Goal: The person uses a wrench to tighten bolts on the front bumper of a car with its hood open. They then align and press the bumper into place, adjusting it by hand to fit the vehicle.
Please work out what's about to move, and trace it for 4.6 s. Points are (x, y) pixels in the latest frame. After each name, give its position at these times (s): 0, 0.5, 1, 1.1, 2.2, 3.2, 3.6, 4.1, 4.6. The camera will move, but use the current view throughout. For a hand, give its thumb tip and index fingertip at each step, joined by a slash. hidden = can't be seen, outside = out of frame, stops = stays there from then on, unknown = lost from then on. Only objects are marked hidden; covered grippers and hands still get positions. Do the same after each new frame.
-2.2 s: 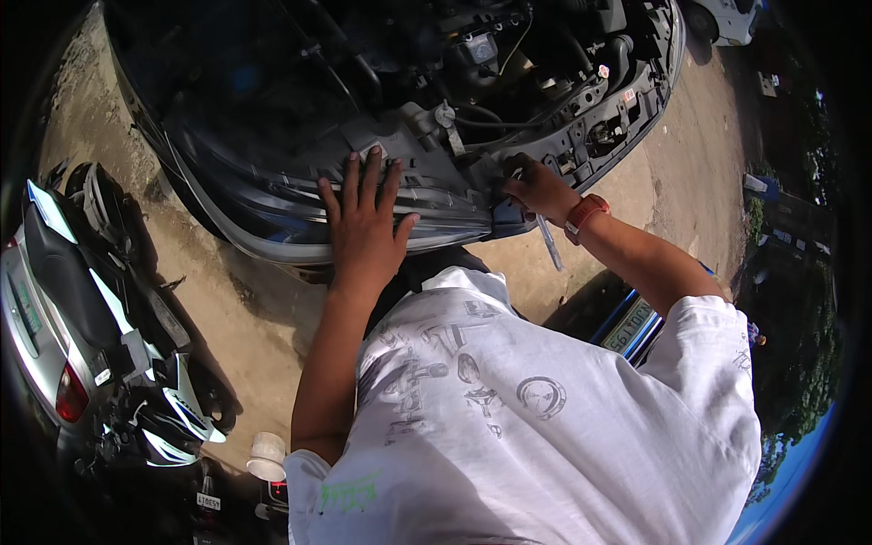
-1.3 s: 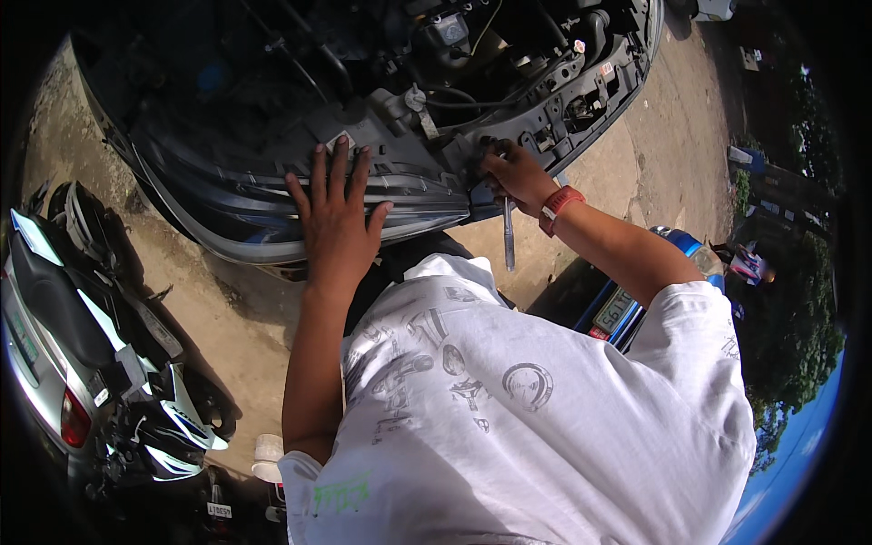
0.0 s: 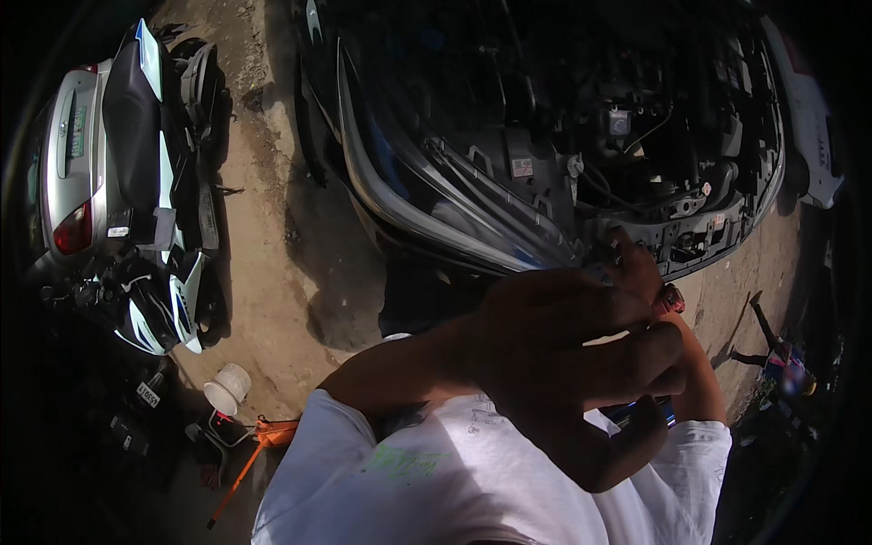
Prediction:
chrome ratchet wrench: (637, 286) (638, 294) (640, 303) (638, 305) (637, 302) (621, 311) (600, 312) (588, 303) (626, 301)
left hand: (647, 390)/(653, 390) (226, 252)/(165, 259) (197, 311)/(186, 298) (176, 324)/(194, 311) (416, 271)/(425, 242) (237, 416)/(243, 416) (313, 421)/(329, 421) (440, 471)/(469, 451) (548, 297)/(544, 260)
right hand: (606, 260)/(610, 237) (629, 262)/(631, 242) (626, 263)/(637, 256) (624, 261)/(635, 256) (627, 249)/(632, 244) (619, 249)/(625, 251) (616, 249)/(618, 252) (610, 240)/(609, 245) (598, 257)/(605, 235)

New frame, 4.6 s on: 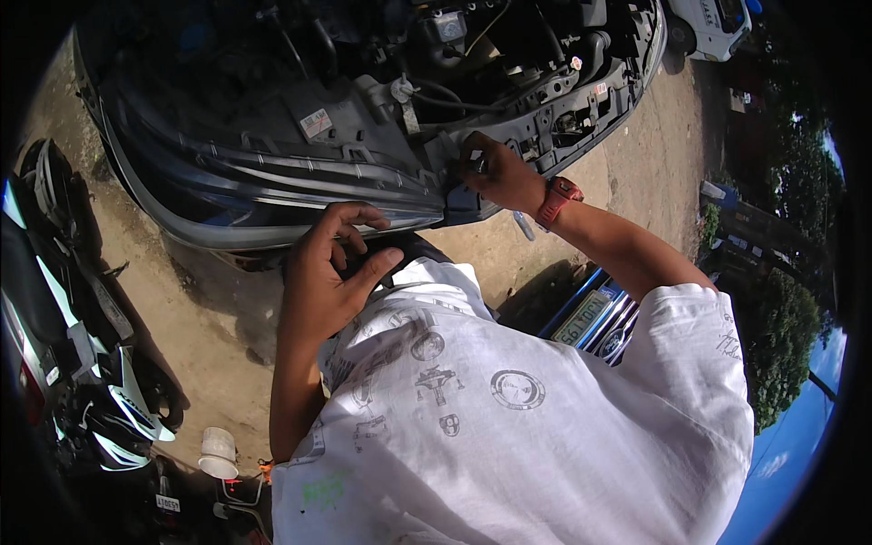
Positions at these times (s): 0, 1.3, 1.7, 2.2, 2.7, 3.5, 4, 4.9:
chrome ratchet wrench: (514, 211) (481, 225) (494, 221) (460, 221) (509, 222) (506, 216) (485, 154) (480, 149)
left hand: (400, 257)/(377, 217) (456, 168)/(455, 156) (456, 168)/(456, 156) (446, 167)/(451, 153) (443, 161)/(448, 149) (448, 160)/(451, 150) stops
right hand: (461, 176)/(461, 150) (467, 171)/(477, 154) (463, 177)/(474, 154) (457, 172)/(460, 153) (460, 186)/(459, 157) (468, 184)/(462, 159) (478, 177)/(463, 157) (490, 176)/(469, 151)

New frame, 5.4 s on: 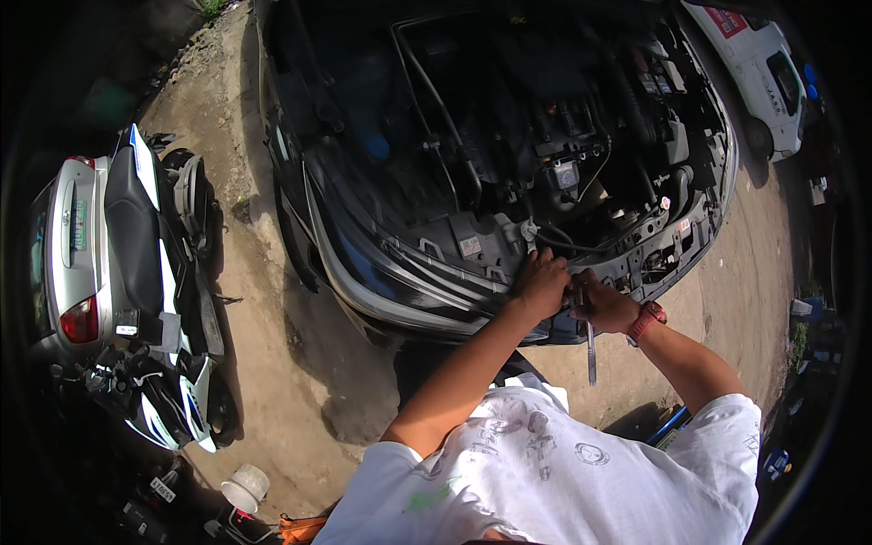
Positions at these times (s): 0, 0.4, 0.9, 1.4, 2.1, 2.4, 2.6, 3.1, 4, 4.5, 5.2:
chrome ratchet wrench: (590, 337) (588, 339) (596, 342) (581, 283) (620, 279) (609, 286) (628, 309) (601, 340) (554, 323) stops
right hand: (575, 311)/(574, 278) (580, 309)/(567, 286) (575, 317)/(576, 282) (584, 308)/(567, 289) (585, 305)/(578, 284) (610, 292)/(606, 274) (621, 313)/(627, 294) (590, 346)/(604, 330) (570, 278)/(570, 288) (549, 300)/(562, 272) (543, 291)/(545, 279)

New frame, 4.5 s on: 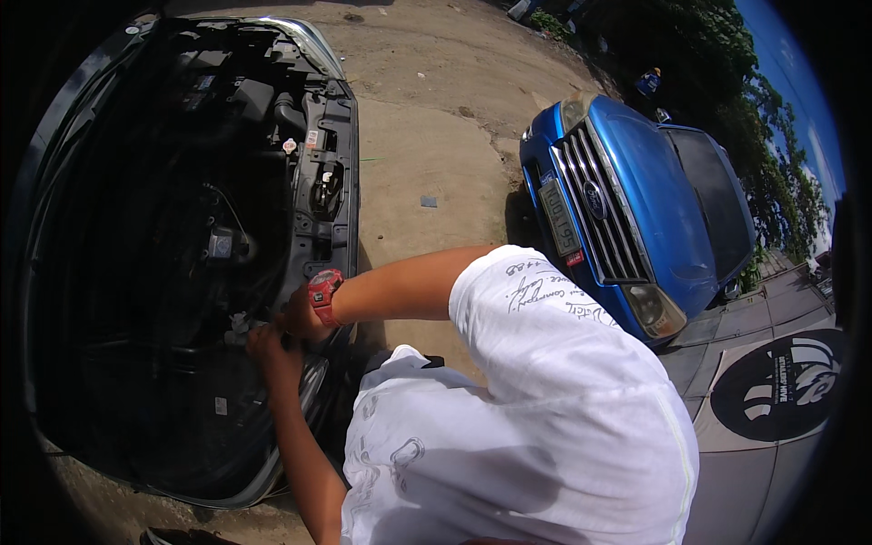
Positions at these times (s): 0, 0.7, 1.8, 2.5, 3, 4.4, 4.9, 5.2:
chrome ratchet wrench: (326, 340) (339, 329) (347, 311) (273, 283) (345, 310) (354, 342) stops
left hand: (293, 335)/(285, 328) (293, 336)/(286, 330) (310, 325)/(301, 319) (305, 326)/(295, 315) stops
right hand: (303, 336)/(286, 308) (300, 330)/(292, 320) (321, 307)/(298, 301) (301, 298)/(288, 303) (365, 303)/(339, 299) (367, 343)/(352, 334) stops

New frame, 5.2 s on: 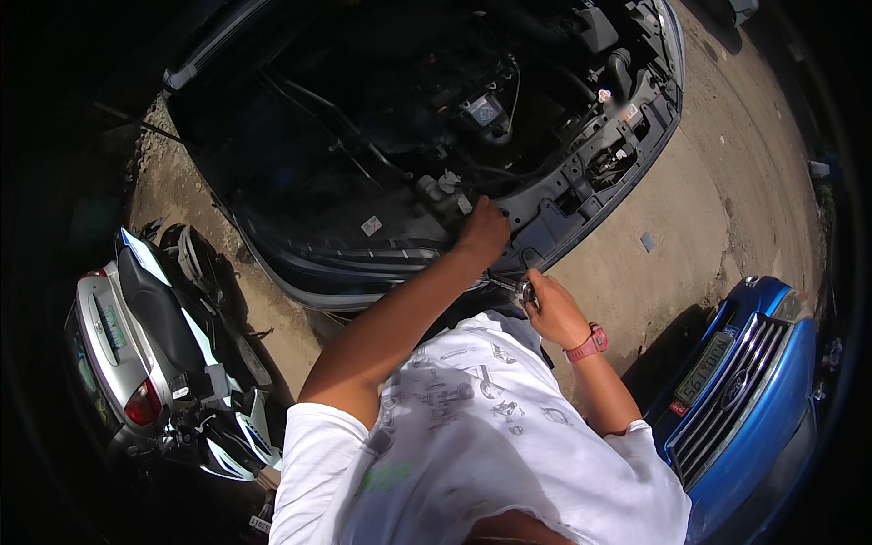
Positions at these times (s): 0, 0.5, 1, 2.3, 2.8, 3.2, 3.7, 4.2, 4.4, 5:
chrome ratchet wrench: (527, 294) (530, 293) (542, 293) (209, 46) (195, 52) (195, 52) hidden hidden hidden hidden
small dark bolt: hidden hidden (468, 214) (247, 312) (218, 261) (180, 139) (205, 50) hidden hidden hidden
left hand: (494, 235)/(493, 227) (503, 233)/(498, 230) (479, 218)/(478, 210) (247, 313)/(245, 311) (219, 262)/(217, 259) (185, 139)/(175, 136) (191, 160)/(169, 157) (350, 387)/(353, 395) (360, 381)/(364, 387) (308, 338)/(310, 338)
right hand: (530, 304)/(529, 286) (530, 300)/(531, 281) (534, 291)/(538, 269) (243, 25)/(238, 22) (239, 26)/(230, 19) (182, 139)/(178, 137) (200, 51)/(204, 48) (240, 19)/(240, 15) (249, 14)/(250, 9) (305, 89)/(296, 58)

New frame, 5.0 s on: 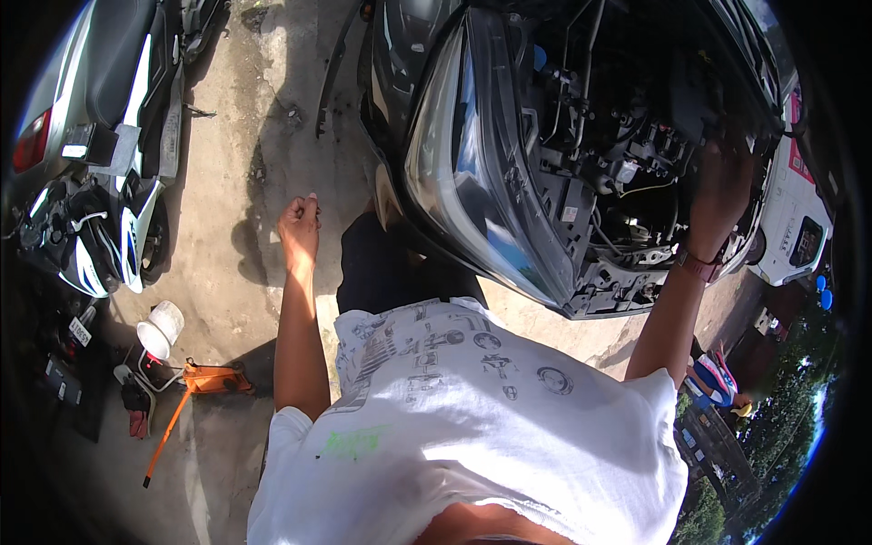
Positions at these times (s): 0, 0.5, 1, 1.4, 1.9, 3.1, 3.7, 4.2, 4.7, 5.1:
left hand: (318, 196)/(312, 192) (404, 233)/(393, 210) (410, 222)/(405, 205) (407, 198)/(411, 186) (401, 195)/(417, 185) (267, 240)/(277, 228) (377, 218)/(381, 201) (392, 194)/(398, 188) (393, 175)/(413, 178) (389, 169)/(408, 184)
right hand: (714, 143)/(734, 123) (654, 328)/(670, 311) (630, 340)/(639, 322) (622, 339)/(628, 320) (620, 324)/(631, 300) unknown

